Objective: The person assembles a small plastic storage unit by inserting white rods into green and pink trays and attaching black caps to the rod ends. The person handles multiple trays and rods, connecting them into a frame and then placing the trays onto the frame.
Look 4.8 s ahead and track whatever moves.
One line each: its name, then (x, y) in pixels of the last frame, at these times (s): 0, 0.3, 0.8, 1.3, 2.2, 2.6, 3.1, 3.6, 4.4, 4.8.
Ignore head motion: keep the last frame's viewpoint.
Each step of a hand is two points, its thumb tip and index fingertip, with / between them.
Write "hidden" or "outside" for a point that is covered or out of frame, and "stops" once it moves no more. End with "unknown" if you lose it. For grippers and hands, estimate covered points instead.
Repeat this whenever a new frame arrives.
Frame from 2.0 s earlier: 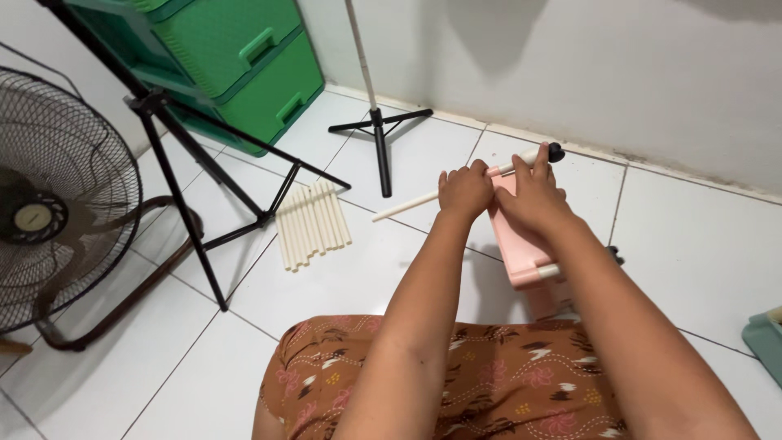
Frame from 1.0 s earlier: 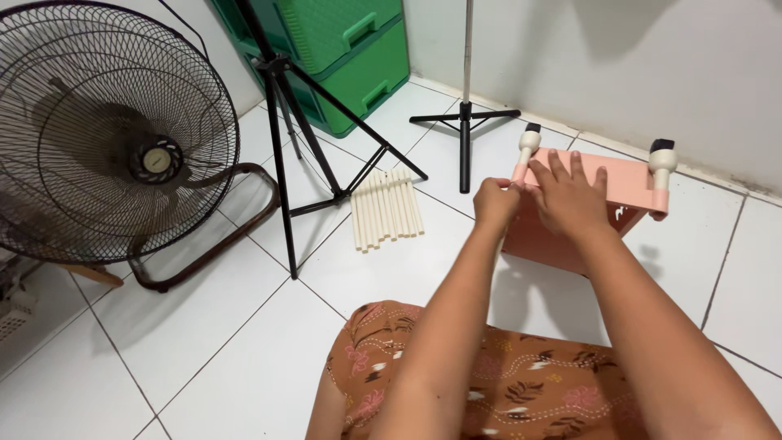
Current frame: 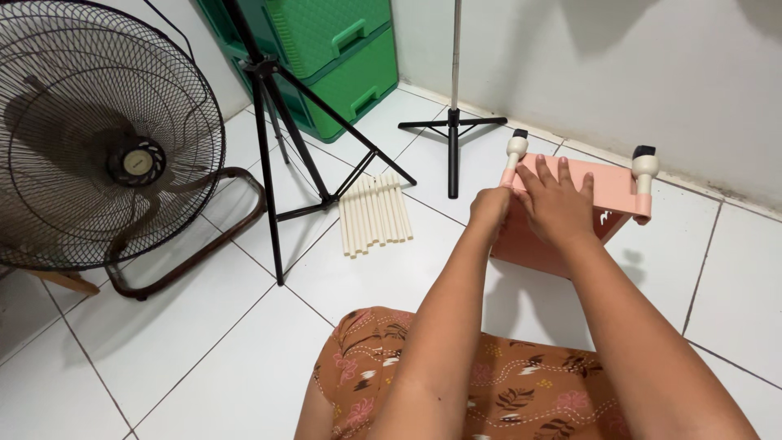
pink plastic tray: (565, 218) (564, 217) (562, 217) (560, 218) (543, 221) (543, 221) (543, 221) (543, 221) (543, 221) (560, 227)
white plastic rod: hidden hidden hidden (470, 267) (397, 172) (365, 205) hidden hidden hidden hidden
left hand: (509, 183)/(512, 202) (507, 182)/(512, 201) (506, 183)/(513, 198) (490, 179)/(489, 203) (402, 193)/(394, 192) (378, 231)/(380, 223) (384, 227)/(372, 218) (386, 226)/(378, 215) (503, 199)/(500, 173) (508, 195)/(501, 177)

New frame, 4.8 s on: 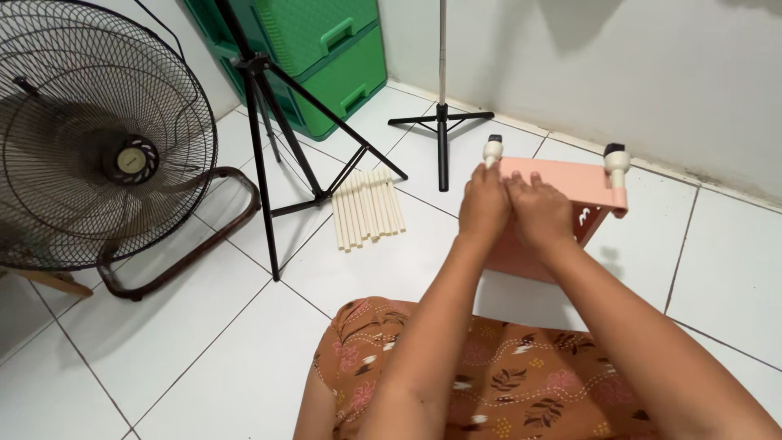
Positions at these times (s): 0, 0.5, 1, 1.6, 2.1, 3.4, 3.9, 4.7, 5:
pink plastic tray: (552, 214) (534, 231) stops
white wheel socket: (492, 153) (480, 164) stops
black caster wheel: (495, 139) (495, 139) (485, 152) stops
left hand: (502, 181)/(495, 164) (481, 176)/(473, 182) (492, 168)/(486, 184) (495, 166)/(479, 179) (497, 168)/(476, 179) (491, 160)/(481, 174) (495, 162)/(485, 170) (489, 160)/(474, 155) (490, 164)/(479, 153)
right hand: (521, 199)/(512, 178) (511, 177)/(507, 168) (502, 187)/(504, 182) (496, 192)/(505, 182) (498, 171)/(505, 184) (504, 177)/(509, 181) (500, 189)/(507, 182) (503, 173)/(508, 181) (502, 183)/(507, 182)

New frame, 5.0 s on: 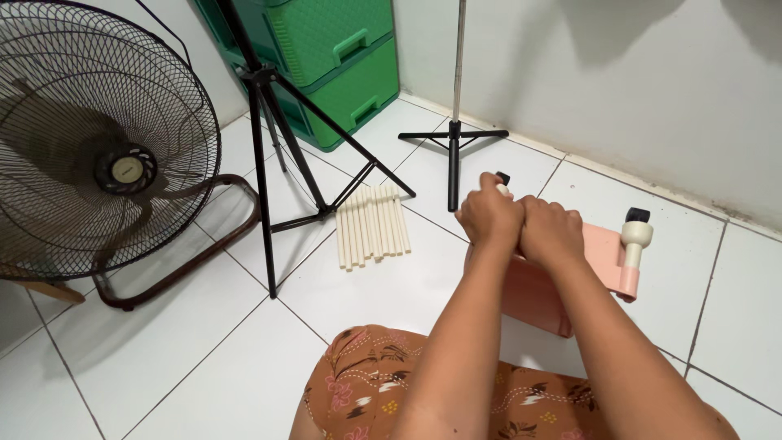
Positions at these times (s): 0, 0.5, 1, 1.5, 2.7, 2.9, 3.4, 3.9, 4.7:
white wheel socket: (502, 191) (503, 190) (502, 192) (502, 190) (507, 179) (509, 178) (522, 188) (514, 170) (496, 172)
black caster wheel: (502, 178) (505, 180) (503, 180) (507, 178) (517, 165) (522, 165) (537, 179) (539, 193) (530, 199)
left hand: (509, 197)/(497, 184) (511, 198)/(495, 183) (509, 199)/(501, 183) (516, 193)/(488, 205) (520, 183)/(494, 174) (520, 186)/(497, 171) (537, 185)/(516, 178) (513, 169)/(461, 161) (518, 172)/(502, 190)
right hand: (521, 217)/(525, 216) (523, 216)/(526, 216) (522, 207)/(525, 214) (525, 201)/(528, 215) (521, 206)/(527, 217) (522, 206)/(527, 217) (533, 192)/(543, 159) (529, 191)/(539, 187) (516, 198)/(527, 193)

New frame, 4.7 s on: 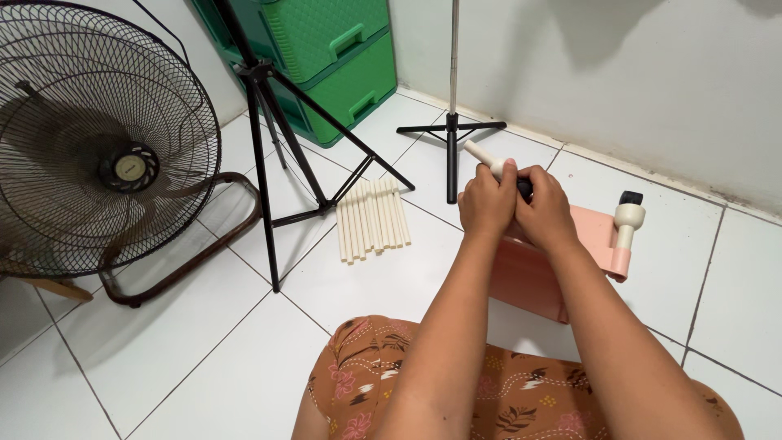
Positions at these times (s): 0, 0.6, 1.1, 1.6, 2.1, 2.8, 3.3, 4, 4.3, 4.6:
white wheel socket: (489, 161) (469, 171) (471, 161) (484, 156) (422, 176) (344, 202) (307, 249) (311, 244) stops
black caster wheel: (523, 187) (504, 188) (519, 183) (523, 182) (517, 212) (391, 212) (346, 244) (322, 242) (330, 238) (330, 238)
left hand: (511, 161)/(496, 180) (476, 165)/(496, 184) (481, 158)/(502, 176) (501, 160)/(515, 175) (410, 151)/(425, 163) (349, 196)/(354, 201) (315, 245)/(310, 241) (316, 249)/(304, 239) (317, 246)/(299, 237) (337, 244)/(323, 232)
right hand: (509, 187)/(520, 181) (502, 193)/(508, 200) (515, 187)/(518, 191) (522, 190)/(519, 204) (535, 200)/(521, 217) (383, 206)/(386, 200) (338, 244)/(341, 237) (315, 241)/(310, 230) (332, 242)/(326, 226) (347, 242)/(342, 224)

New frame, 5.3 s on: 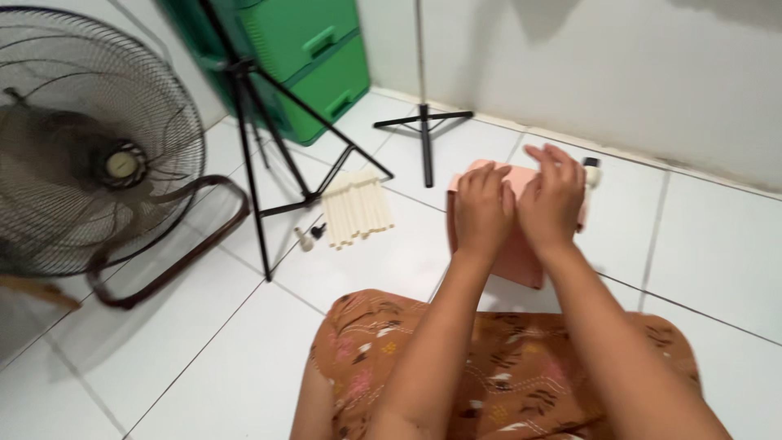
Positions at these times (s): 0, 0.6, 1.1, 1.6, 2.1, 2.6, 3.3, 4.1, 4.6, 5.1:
pink plastic tray: (516, 220) (494, 220) (493, 186) (489, 184) (490, 184) (491, 181) (492, 185) (491, 186) (487, 167) (487, 167)
white wheel socket: (591, 176) (583, 184) (519, 180) (494, 180) (497, 182) (496, 181) (502, 183) (521, 152) (454, 162) (423, 203)
black caster wheel: (591, 163) (587, 171) hidden hidden hidden hidden hidden (530, 185) (477, 186) (452, 218)
left hand: (510, 184)/(508, 168) (532, 211)/(549, 200) (490, 192)/(487, 179) (464, 170)/(454, 174) (465, 170)/(461, 180) (467, 170)/(455, 175) (465, 169)/(452, 173) (456, 165)/(442, 163) (451, 147)/(465, 148) (418, 195)/(433, 186)
right hand: (540, 182)/(529, 153) (574, 199)/(571, 175) (505, 199)/(522, 179) (488, 203)/(504, 180) (485, 199)/(508, 183) (488, 215)/(508, 178) (498, 192)/(516, 178) (534, 159)/(529, 155) (469, 180)/(477, 161) (450, 215)/(457, 201)

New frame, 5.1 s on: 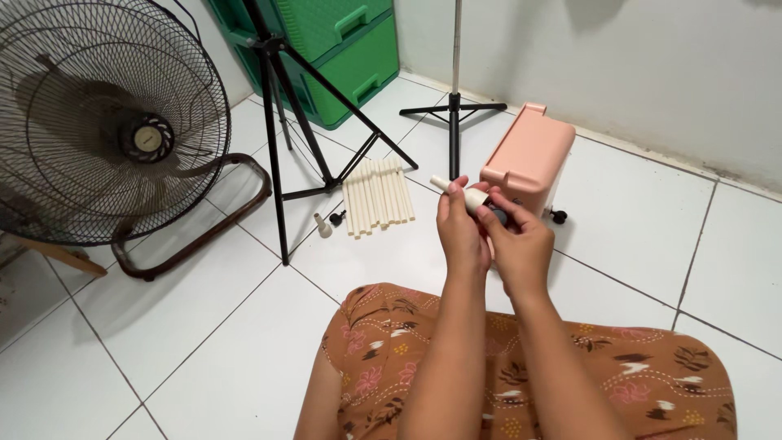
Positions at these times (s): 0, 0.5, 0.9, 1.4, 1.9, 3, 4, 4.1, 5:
white wheel socket: (467, 196) (462, 193) (460, 189) (466, 190) (471, 182) (443, 167) (360, 187) (339, 194) (324, 234)
black caster wheel: (496, 215) (490, 216) (489, 211) (494, 213) (496, 207) hidden (396, 195) (378, 199) (333, 224)
left hand: (449, 186)/(465, 178) (443, 181)/(461, 182) (443, 178)/(458, 179) (449, 176)/(464, 179) (453, 160)/(467, 168) (421, 159)/(435, 164) (359, 177)/(368, 185) (344, 190)/(346, 193) (327, 240)/(314, 227)
right hand: (482, 210)/(490, 196) (477, 213)/(483, 196) (479, 210)/(482, 193) (485, 212)/(487, 195) (483, 205)/(488, 196) (472, 187)/(466, 209) (394, 188)/(388, 188) (376, 195)/(375, 192) (336, 231)/(337, 219)

